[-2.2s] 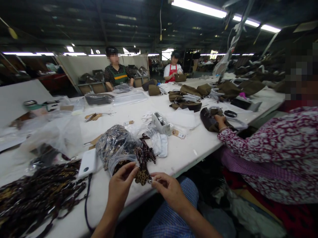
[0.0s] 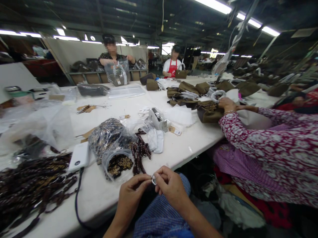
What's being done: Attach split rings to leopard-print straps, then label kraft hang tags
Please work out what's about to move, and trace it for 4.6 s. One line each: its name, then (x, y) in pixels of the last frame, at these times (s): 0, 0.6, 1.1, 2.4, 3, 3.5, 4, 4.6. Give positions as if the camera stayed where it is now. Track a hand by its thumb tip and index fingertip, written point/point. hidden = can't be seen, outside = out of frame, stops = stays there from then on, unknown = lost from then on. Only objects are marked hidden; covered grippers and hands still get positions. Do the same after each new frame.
silver split ring: (154, 180) (153, 185) (163, 171) (160, 172) hidden hidden hidden hidden
dark braided strap: hidden hidden (144, 170) (156, 179) hidden hidden hidden hidden
left hand: (150, 181)/(152, 181) (152, 176)/(152, 169) (152, 156)/(152, 162) (156, 172)/(156, 169) (97, 168)/(97, 162) (116, 166)/(119, 161) (127, 166)/(133, 162) (130, 162)/(129, 153)
right hand: (155, 174)/(155, 180) (155, 179)/(153, 167) (165, 166)/(164, 159) (163, 167)/(159, 169) (159, 177)/(159, 160) (155, 175)/(152, 167) (151, 159)/(146, 157) (156, 156)/(153, 161)

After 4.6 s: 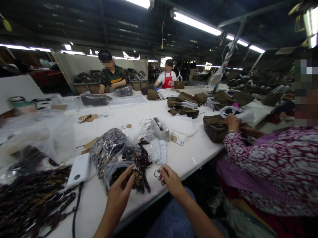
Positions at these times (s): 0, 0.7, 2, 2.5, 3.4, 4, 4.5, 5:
silver split ring: (157, 174) (154, 182) (159, 199) (161, 194) (164, 186) (168, 185) (166, 190) (165, 195)
leopard-print charm: (137, 175) (149, 191) (156, 186) (157, 193) (163, 199) (161, 197) (162, 198) (164, 196)
left hand: (134, 176)/(133, 165) (153, 182)/(156, 189) (159, 183)/(154, 174) (157, 184)/(156, 180) (160, 190)/(158, 188) (159, 192)/(156, 188) (160, 192)/(158, 188) (161, 198)/(161, 196)
right hand: (161, 168)/(158, 173) (158, 178)/(156, 179) (161, 196)/(157, 198) (162, 199)/(158, 204) (167, 185)/(164, 183) (169, 181)/(168, 180) (167, 185)/(165, 188) (166, 187)/(167, 193)

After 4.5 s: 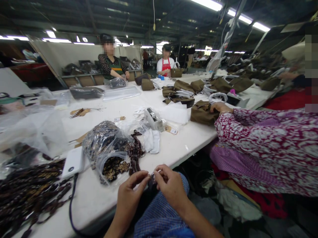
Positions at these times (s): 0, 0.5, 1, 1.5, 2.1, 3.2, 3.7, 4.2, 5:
silver split ring: (155, 177) (154, 181) (151, 179) (157, 175) (156, 175) (153, 178) (134, 184) hidden hidden
leopard-print charm: (151, 184) (153, 182) (155, 180) (157, 179) hidden hidden hidden hidden hidden
dark braided strap: hidden hidden hidden hidden (118, 162) (152, 194) (135, 190) hidden hidden
left hand: (149, 179)/(148, 175) (149, 184)/(150, 183) (150, 182)/(147, 178) (130, 175)/(133, 172) (127, 157)/(129, 155) (150, 180)/(148, 178) (128, 182)/(128, 176) (28, 181)/(13, 173) (123, 165)/(125, 161)
right hand: (155, 173)/(154, 175) (154, 174)/(156, 179) (153, 182)/(151, 184) (159, 172)/(159, 177) (157, 170)/(157, 174) (153, 173)/(155, 179) (144, 188)/(140, 175) (150, 178)/(146, 174) (145, 178)/(140, 173)

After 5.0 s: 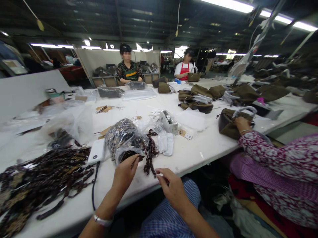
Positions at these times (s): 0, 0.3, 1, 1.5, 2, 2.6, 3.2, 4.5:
silver split ring: hidden hidden hidden (164, 157) (163, 162) (161, 166) (160, 167) (162, 173)
leopard-print charm: (140, 159) (154, 175) (150, 174) (147, 173) (155, 175) (155, 174) (159, 178) (160, 179)
left hand: (139, 161)/(141, 157) (153, 171)/(154, 168) (142, 172)/(143, 169) (143, 167)/(142, 169) (154, 170)/(154, 174) (154, 168)/(155, 171) (157, 172)/(157, 169) (159, 175)/(158, 172)
right hand: (159, 176)/(154, 171) (159, 170)/(157, 170) (158, 156)/(154, 156) (167, 156)/(164, 159) (168, 160)/(165, 163) (160, 169)/(161, 163) (162, 167)/(161, 164) (163, 168)/(163, 171)

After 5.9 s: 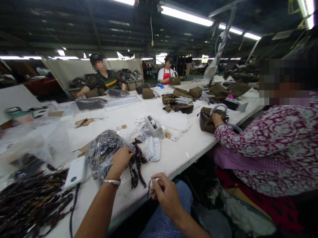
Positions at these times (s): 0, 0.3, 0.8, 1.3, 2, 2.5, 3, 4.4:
silver split ring: (152, 183) (156, 175) (154, 175) (148, 184) (150, 184) (141, 187) hidden hidden
leopard-print charm: (149, 191) (151, 182) hidden hidden hidden hidden hidden hidden
dark braided strap: (132, 161) (124, 159) (151, 183) hidden hidden (141, 200) hidden hidden
left hand: (134, 153)/(132, 155) (132, 156)/(133, 157) (150, 183)/(152, 182) (144, 179)/(144, 176) (147, 187)/(148, 185) (139, 189)/(140, 182) unknown
right hand: (153, 179)/(151, 180) (157, 171)/(155, 173) (156, 171)/(155, 173) (150, 177)/(149, 181) (151, 178)/(152, 182) (145, 192)/(143, 183) (151, 180)/(149, 170) (154, 176)/(152, 174)

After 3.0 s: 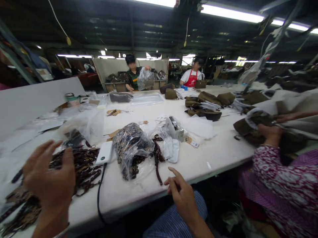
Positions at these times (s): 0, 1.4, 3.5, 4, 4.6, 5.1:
silver split ring: hidden hidden hidden hidden (169, 164) (164, 172)
right hand: (170, 178)/(169, 168) (172, 175)/(169, 173) (203, 121)/(201, 122) unknown

